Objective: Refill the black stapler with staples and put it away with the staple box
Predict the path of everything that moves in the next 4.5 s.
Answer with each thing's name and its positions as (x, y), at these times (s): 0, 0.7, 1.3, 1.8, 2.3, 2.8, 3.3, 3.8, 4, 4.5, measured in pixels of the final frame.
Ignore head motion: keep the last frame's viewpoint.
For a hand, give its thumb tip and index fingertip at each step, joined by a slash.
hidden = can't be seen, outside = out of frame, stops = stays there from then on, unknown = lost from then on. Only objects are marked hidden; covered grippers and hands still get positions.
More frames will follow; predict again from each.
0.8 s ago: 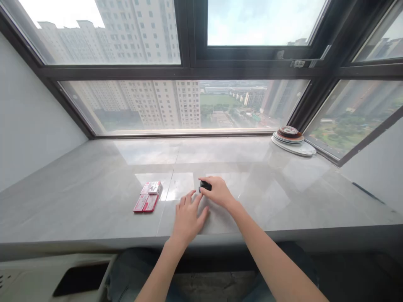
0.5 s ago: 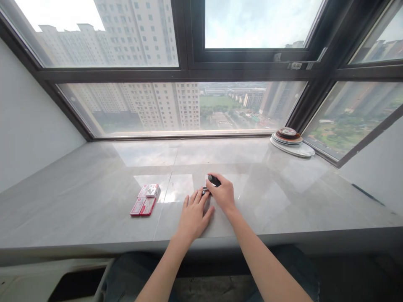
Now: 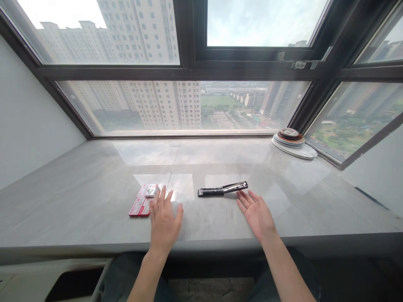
red staple box: (145, 207) (213, 207) (207, 208) (216, 214) (219, 217) (214, 221) stops
left hand: (181, 205)/(176, 191) (210, 213)/(212, 199) (207, 213)/(208, 198) (207, 214)/(207, 200) (204, 202)/(204, 200) (208, 205)/(206, 198) (208, 205)/(206, 198) (205, 199)/(206, 198) (204, 200)/(205, 202) (204, 201)/(205, 202)
right hand: (255, 193)/(247, 191) (219, 202)/(222, 210) (215, 208)/(214, 209) (232, 206)/(230, 202) (221, 213)/(219, 205) (211, 199)/(209, 199) (211, 200)/(207, 195) (213, 198)/(214, 201) stops

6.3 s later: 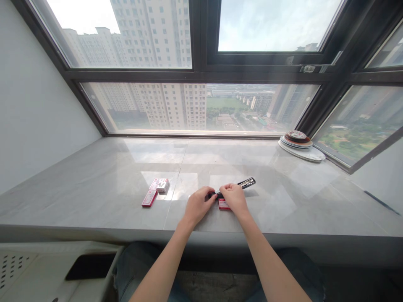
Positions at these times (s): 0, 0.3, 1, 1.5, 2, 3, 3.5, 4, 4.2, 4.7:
black stapler: (230, 189) (230, 189) (231, 188) (231, 189) (227, 190) (239, 196) (228, 196) stops
red staple box: (225, 205) (225, 205) (225, 205) (225, 205) (225, 205) (205, 202) (220, 204) (225, 206) stops
red staple box: (150, 198) (150, 198) (150, 198) (150, 198) (150, 198) (150, 198) (150, 198) (149, 198) (170, 206) (220, 200)
left hand: (216, 196)/(216, 194) (216, 196)/(217, 194) (218, 194)/(219, 193) (217, 198)/(215, 192) (219, 198)/(217, 192) (206, 213)/(208, 194) (233, 217)/(225, 198) (155, 200)/(150, 192) (175, 210)/(172, 197) (219, 211)/(223, 195)
right hand: (223, 188)/(222, 192) (224, 188)/(223, 191) (224, 189)/(224, 192) (229, 190)/(230, 194) (233, 186)/(235, 184) (243, 193)/(239, 191) (232, 193)/(230, 196) unknown

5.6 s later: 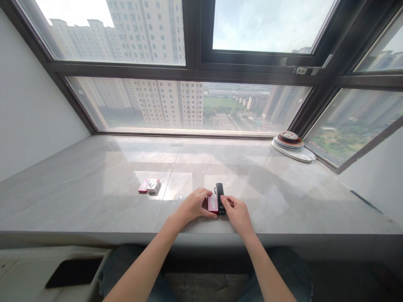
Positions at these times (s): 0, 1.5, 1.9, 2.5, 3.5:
black stapler: (220, 198) (221, 198) (221, 199) (220, 198) (273, 182)
red staple box: (213, 211) (213, 211) (213, 211) (213, 209) (270, 193)
red staple box: (213, 203) (213, 206) (213, 206) (212, 206) (270, 190)
red staple box: (144, 186) (213, 200) (213, 201) (212, 200) (269, 186)
small white patterned box: (153, 185) (153, 185) (153, 185) (209, 186) (262, 176)
left hand: (218, 219)/(215, 197) (215, 213)/(216, 192) (180, 185)/(180, 180) (207, 180)/(207, 185) (269, 174)/(260, 175)
right hand: (223, 197)/(220, 203) (223, 198)/(221, 202) (228, 203)/(231, 195) (215, 214)/(216, 199) (272, 197)/(268, 192)

